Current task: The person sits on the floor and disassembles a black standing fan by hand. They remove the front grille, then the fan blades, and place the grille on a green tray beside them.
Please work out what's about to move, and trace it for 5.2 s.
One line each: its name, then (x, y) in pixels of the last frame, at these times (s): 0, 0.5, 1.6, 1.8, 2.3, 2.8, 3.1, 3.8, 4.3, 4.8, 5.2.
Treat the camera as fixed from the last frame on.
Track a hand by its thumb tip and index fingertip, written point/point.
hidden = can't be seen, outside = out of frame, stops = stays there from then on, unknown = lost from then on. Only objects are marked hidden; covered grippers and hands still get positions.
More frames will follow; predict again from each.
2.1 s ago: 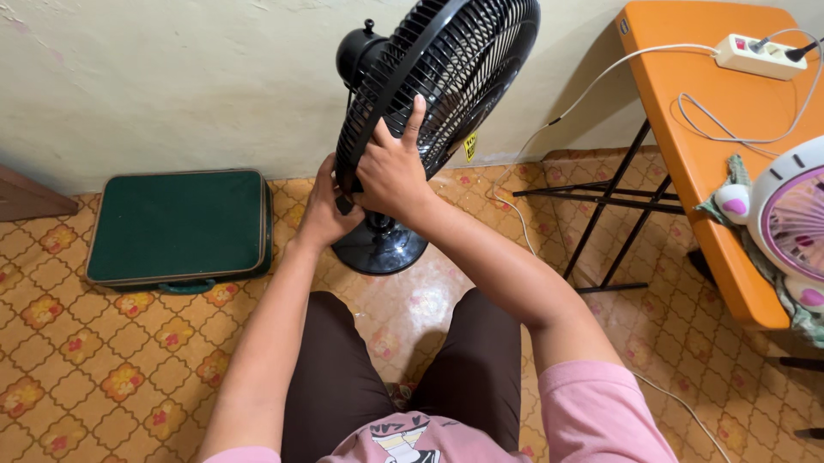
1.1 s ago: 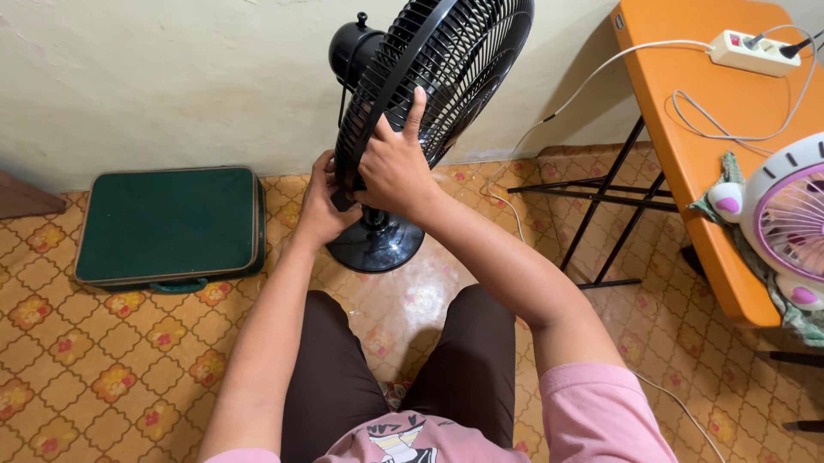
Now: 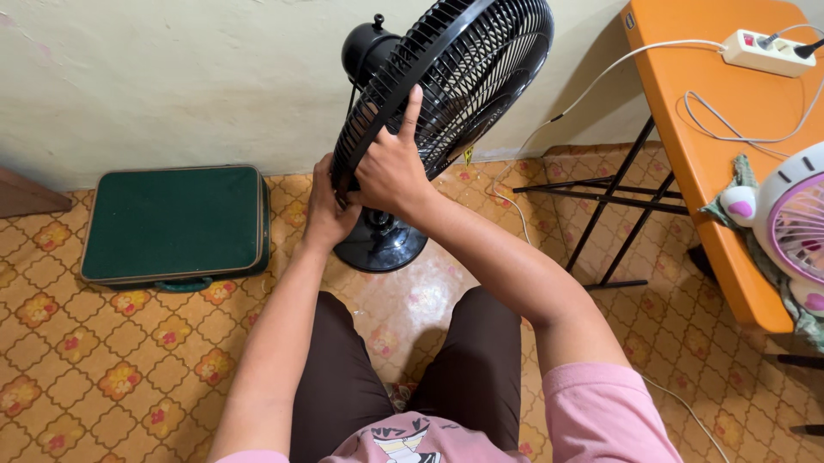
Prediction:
black front fan grille: (470, 85) (470, 89) (435, 104) (433, 105) (425, 104) (426, 106) (426, 102) (423, 101) (395, 129) (376, 123) (343, 119)
black standing fan: (389, 85) (391, 83) (371, 103) (370, 102) (366, 103) (367, 103) (367, 101) (364, 101) (385, 106) (384, 99) (402, 115)
left hand: (355, 195)/(334, 153) (346, 194)/(328, 146) (347, 193)/(325, 143) (347, 192)/(326, 144) (346, 186)/(326, 139) (345, 186)/(324, 138) (345, 188)/(324, 137) (352, 200)/(322, 144) (272, 171)/(262, 140) (287, 147)/(247, 127) (379, 199)/(313, 151)
right hand: (350, 190)/(354, 139) (346, 187)/(352, 134) (358, 203)/(430, 156) (355, 200)/(429, 146) (352, 193)/(423, 134) (350, 194)/(420, 137) (350, 192)/(414, 131) (355, 198)/(423, 146) (470, 138)/(520, 132) (488, 150)/(519, 117) (415, 206)/(458, 183)

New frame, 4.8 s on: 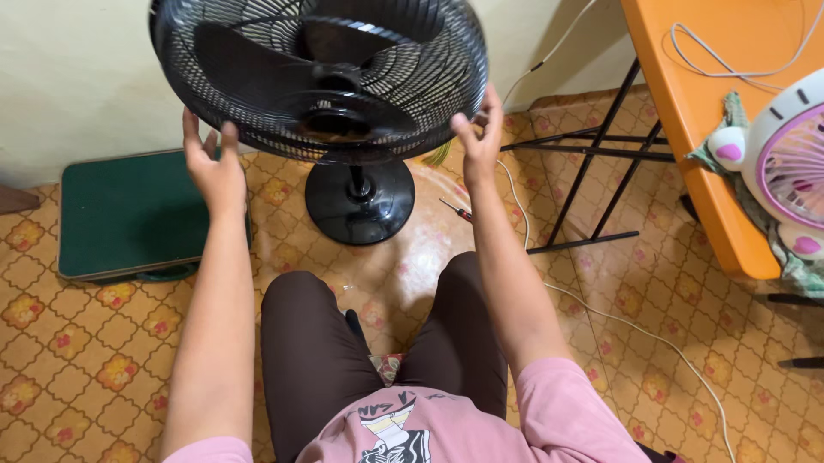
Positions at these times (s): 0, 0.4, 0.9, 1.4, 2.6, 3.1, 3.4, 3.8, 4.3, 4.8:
black front fan grille: (328, 90) (287, 87) (275, 85) (246, 96) (168, 125) (193, 131) (217, 140) (228, 159) (248, 160) (273, 151)
black standing fan: (335, 62) (355, 79) (347, 68) (336, 77) (341, 107) (345, 100) (343, 89) (339, 88) (339, 98) (339, 98)
left hand: (235, 125)/(189, 106) (336, 174)/(262, 127) (364, 163)/(274, 123) (313, 175)/(240, 126) (220, 233)/(157, 211) (261, 221)/(192, 210) (288, 219)/(205, 212) (276, 235)/(195, 222) (321, 204)/(220, 194) (168, 170)/(127, 153)
right hand: (452, 110)/(486, 70) (380, 178)/(425, 150) (365, 171)/(385, 138) (375, 142)/(404, 92) (393, 158)/(402, 107) (391, 151)/(406, 105) (409, 142)/(422, 102) (417, 120)/(460, 70) (322, 259)/(349, 218) (422, 177)/(429, 149)

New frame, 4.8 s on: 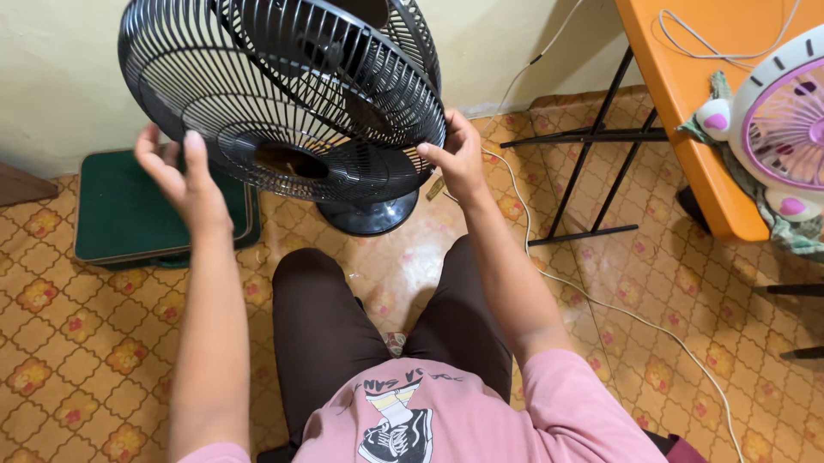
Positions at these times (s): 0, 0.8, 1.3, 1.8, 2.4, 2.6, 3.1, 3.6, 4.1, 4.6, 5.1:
black front fan grille: (286, 122) (299, 155) (294, 175) (306, 173) (325, 168) (324, 172) (337, 176) (352, 177) (352, 187) (360, 202) (361, 177)
yellow and black warranty tag: (435, 188) (435, 188) (435, 188) (435, 188) (435, 188) (435, 188) (435, 188) (360, 204) (354, 209) (369, 204) (369, 204)
left hand: (190, 138)/(154, 123) (232, 119)/(187, 139) (201, 117)/(179, 151) (200, 112)/(189, 148) (192, 108)/(194, 152) (186, 106)/(192, 151) (257, 156)/(255, 153) (357, 177)/(343, 162) (347, 174)/(338, 173) (343, 162)/(316, 123) (347, 132)/(310, 136)
right hand: (421, 148)/(428, 123) (400, 121)/(414, 109) (464, 50)/(487, 28) outside (443, 85)/(437, 66) (423, 123)/(421, 133) (437, 149)/(447, 171) (413, 166)/(431, 183) (413, 168)/(428, 185) (430, 146)/(438, 164) (409, 119)/(420, 109)

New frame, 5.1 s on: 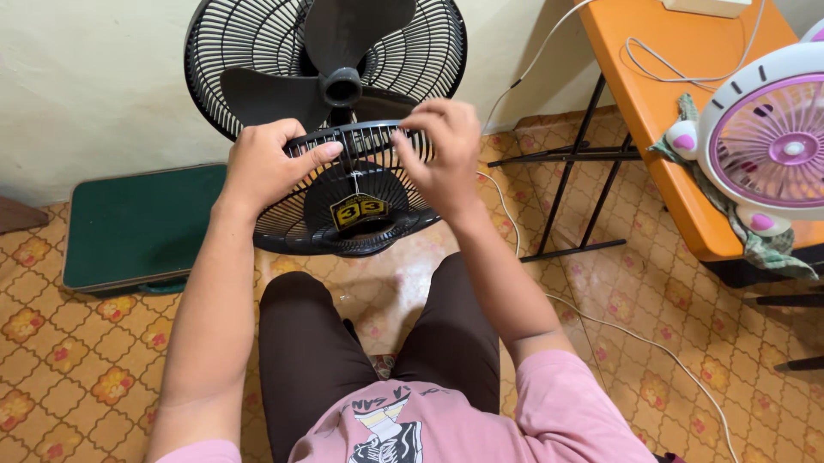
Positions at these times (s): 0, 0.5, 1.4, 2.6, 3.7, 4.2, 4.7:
black front fan grille: (350, 193) (358, 182) (357, 194) (360, 206) (357, 208) (353, 211) (349, 212)
left hand: (336, 150)/(300, 154) (330, 128)/(297, 142) (336, 147)/(319, 159) (329, 150)/(314, 167) (325, 152)/(309, 172) (320, 155)/(301, 176) (312, 150)/(297, 168)
right hand: (395, 137)/(405, 127) (359, 156)/(367, 146) (380, 175)/(386, 172) (361, 202)/(377, 179) (389, 192)/(392, 191) (392, 168)/(393, 167) (384, 202)/(408, 207)

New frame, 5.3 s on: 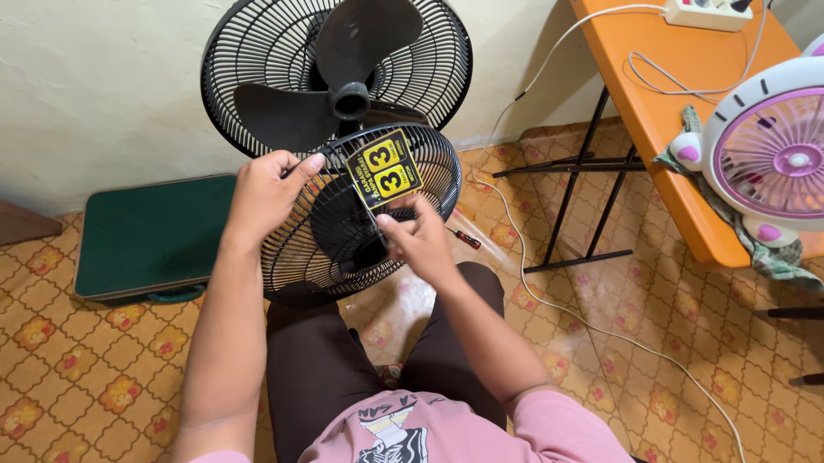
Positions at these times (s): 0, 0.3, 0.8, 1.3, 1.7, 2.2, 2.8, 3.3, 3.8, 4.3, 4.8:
black front fan grille: (358, 216) (358, 217) (362, 217) (355, 213) (349, 195) (341, 179) (323, 176) (269, 187) (239, 202) (214, 239) (188, 252)
yellow and black warranty tag: (385, 168) (392, 176) (390, 180) (458, 162) (482, 167) (478, 174) (478, 140) (430, 126) (391, 134) (351, 167) (309, 194)
left hand: (319, 159)/(304, 178) (328, 166)/(311, 188) (331, 170)/(309, 190) (304, 166)/(294, 180) (239, 159)/(241, 180) (186, 172)/(210, 173) (214, 209)/(198, 193) (159, 236)/(158, 217) (130, 264)/(126, 240) (81, 295)/(112, 275) (51, 320)/(122, 296)
right hand: (383, 217)/(392, 210) (384, 199)/(376, 214) (399, 196)/(394, 192) (460, 176)/(461, 166) (479, 163)/(477, 146) (471, 165)/(462, 149) (467, 144)/(461, 128) (411, 142)/(405, 125) (366, 151)/(361, 131) (323, 176)/(314, 163) (276, 193)/(268, 180)

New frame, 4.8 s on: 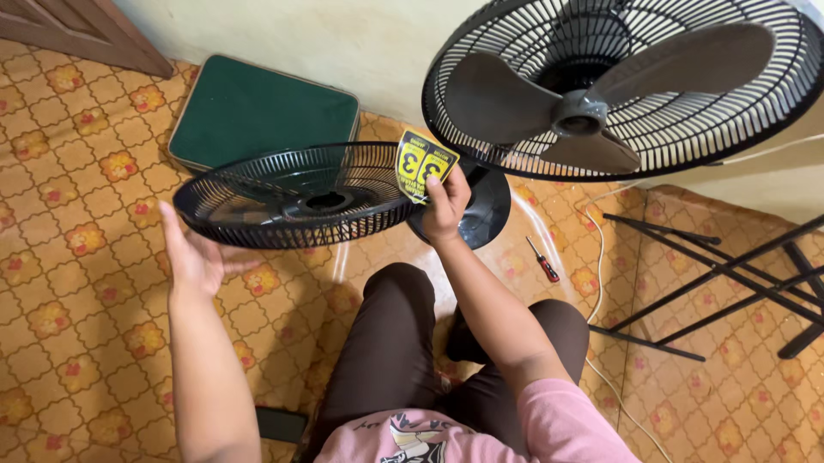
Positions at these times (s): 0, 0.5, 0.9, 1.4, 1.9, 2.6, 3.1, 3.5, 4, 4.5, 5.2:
black front fan grille: (315, 195) (302, 174) (307, 173) (309, 158) (270, 140) (285, 119) (290, 123) (292, 120) (287, 117) (295, 126) (308, 134)
yellow and black warranty tag: (424, 166) (375, 189) (381, 204) (344, 140) stops
left hand: (166, 208)/(228, 202) (227, 268)/(228, 225) (242, 275)/(233, 226) (272, 251)/(263, 217) (268, 202)/(263, 190) (297, 168)/(282, 158) (291, 172)/(261, 178) (303, 160)/(262, 156) (331, 173)/(322, 165) (341, 177)/(329, 162) (385, 160)/(378, 141)
right hand: (432, 177)/(429, 157) (389, 192)/(400, 186) (391, 207)/(397, 192) (388, 212)/(424, 167) (385, 191)/(385, 180) (345, 175)/(343, 162) (330, 168)/(331, 152) (322, 170)/(323, 150) (332, 169)/(333, 146) (368, 180)/(369, 156) (451, 184)/(456, 160)

